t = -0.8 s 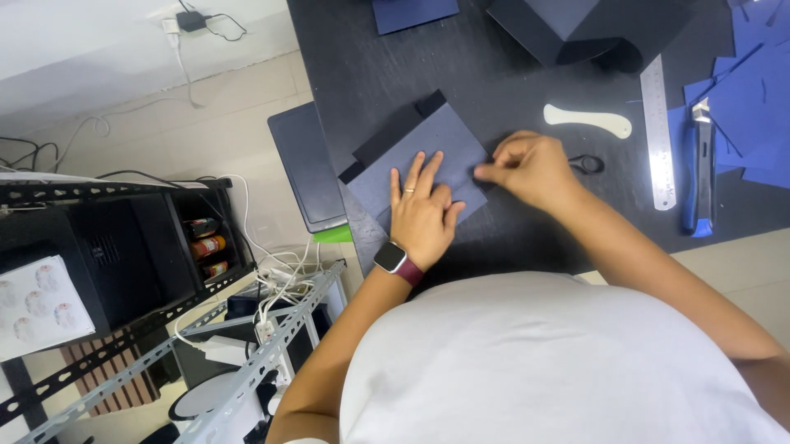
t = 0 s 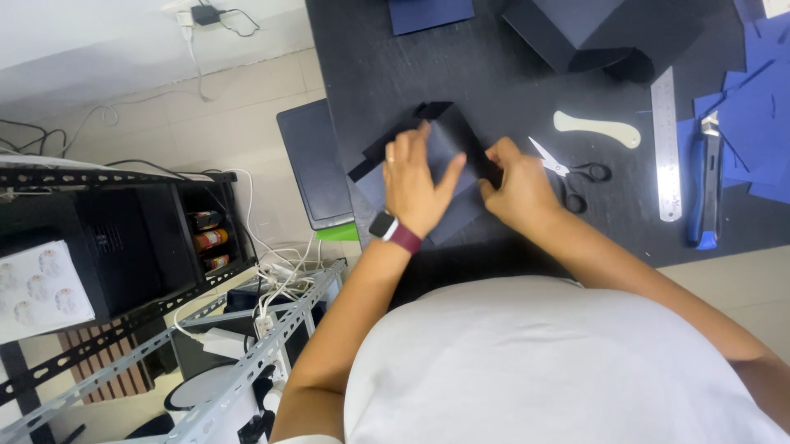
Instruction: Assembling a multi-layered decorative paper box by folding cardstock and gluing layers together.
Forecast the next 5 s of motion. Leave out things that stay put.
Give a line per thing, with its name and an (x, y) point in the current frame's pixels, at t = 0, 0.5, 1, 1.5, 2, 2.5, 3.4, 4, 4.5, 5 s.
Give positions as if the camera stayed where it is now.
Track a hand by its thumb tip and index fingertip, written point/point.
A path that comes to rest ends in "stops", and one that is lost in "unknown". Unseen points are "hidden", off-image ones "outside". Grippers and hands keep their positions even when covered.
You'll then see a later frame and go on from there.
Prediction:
dark blue cardstock box blank: (426, 170) (427, 175) (427, 173) (427, 169) (422, 171) (423, 169) (420, 166) (422, 173) (397, 179) (401, 180)
white bone folder: (597, 127) (597, 127) (597, 127) (597, 127) (597, 127) (533, 153) (470, 141) (519, 204) (608, 140) (605, 135)
left hand: (465, 160)/(428, 128) (459, 118)/(411, 85) (436, 136)/(413, 88) (432, 142)/(434, 127) (458, 170)/(435, 128) (466, 175)/(434, 126) (465, 174)/(433, 125) (463, 178)/(433, 126) (397, 185)/(390, 188) (423, 247)/(415, 238)
right hand: (483, 184)/(489, 161) (483, 185)/(478, 170) (470, 190)/(460, 175) (449, 237)/(448, 180) (507, 164)/(508, 153) (544, 165)/(526, 149) (457, 140)/(459, 139) (508, 203)/(507, 203) (559, 155)/(562, 135) (457, 143)/(452, 141)

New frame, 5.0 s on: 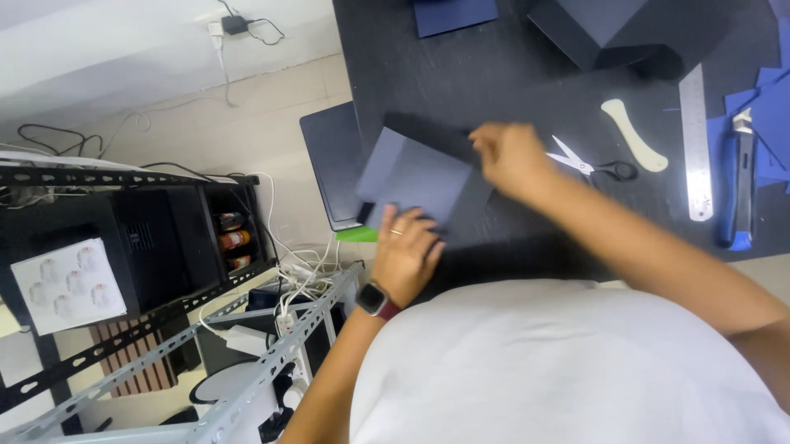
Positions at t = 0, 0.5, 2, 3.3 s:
dark blue cardstock box blank: (423, 180) (451, 170) (456, 136) (477, 153)
white bone folder: (633, 137) (633, 137) (633, 137) (640, 118)
left hand: (445, 245)/(437, 236) (462, 243)/(466, 212) (466, 183)/(448, 183) (508, 174)/(509, 135)
right hand: (480, 143)/(475, 142) (484, 215)/(480, 201) (497, 159)/(509, 157) (626, 125)/(629, 87)

